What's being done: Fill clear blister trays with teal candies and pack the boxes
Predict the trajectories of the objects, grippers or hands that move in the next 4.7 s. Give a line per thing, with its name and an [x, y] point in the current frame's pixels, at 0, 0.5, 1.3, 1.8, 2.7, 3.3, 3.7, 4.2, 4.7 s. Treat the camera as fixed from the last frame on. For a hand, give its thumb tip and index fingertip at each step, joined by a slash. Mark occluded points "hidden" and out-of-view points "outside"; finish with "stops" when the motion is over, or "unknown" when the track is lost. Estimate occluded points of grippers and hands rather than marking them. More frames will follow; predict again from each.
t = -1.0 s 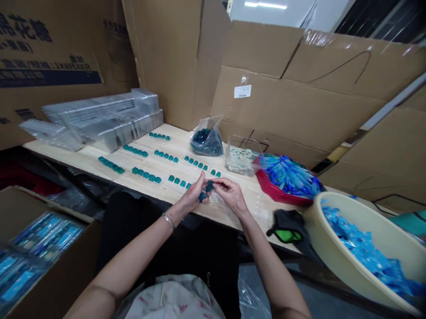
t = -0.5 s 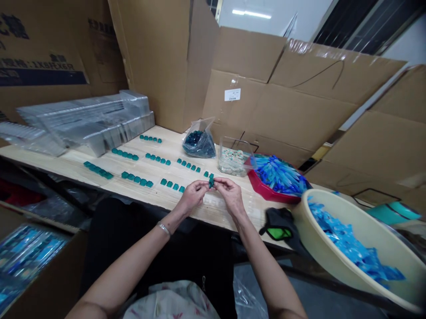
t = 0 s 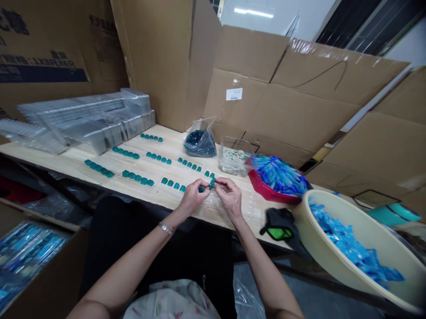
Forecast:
handful of teal candies: [202, 189] [198, 191] hidden hidden [198, 198] [197, 202] [200, 203] [208, 199] [215, 196]
teal square candy: [212, 183] [229, 174] [218, 176] [217, 176] [219, 177] stops
left hand: [207, 189]/[209, 187] [206, 193]/[206, 192] [202, 196]/[200, 197] [203, 196]/[200, 197] [203, 188]/[203, 189] [211, 193]/[208, 190] [213, 191]/[211, 191] [213, 190]/[212, 191] [219, 188]/[221, 186]
right hand: [216, 184]/[216, 181] [231, 178]/[230, 172] [219, 175]/[215, 176] [216, 176]/[214, 177] [216, 179]/[215, 175] [213, 191]/[214, 185] [217, 190]/[216, 188] [216, 195]/[214, 192] [224, 186]/[223, 184]

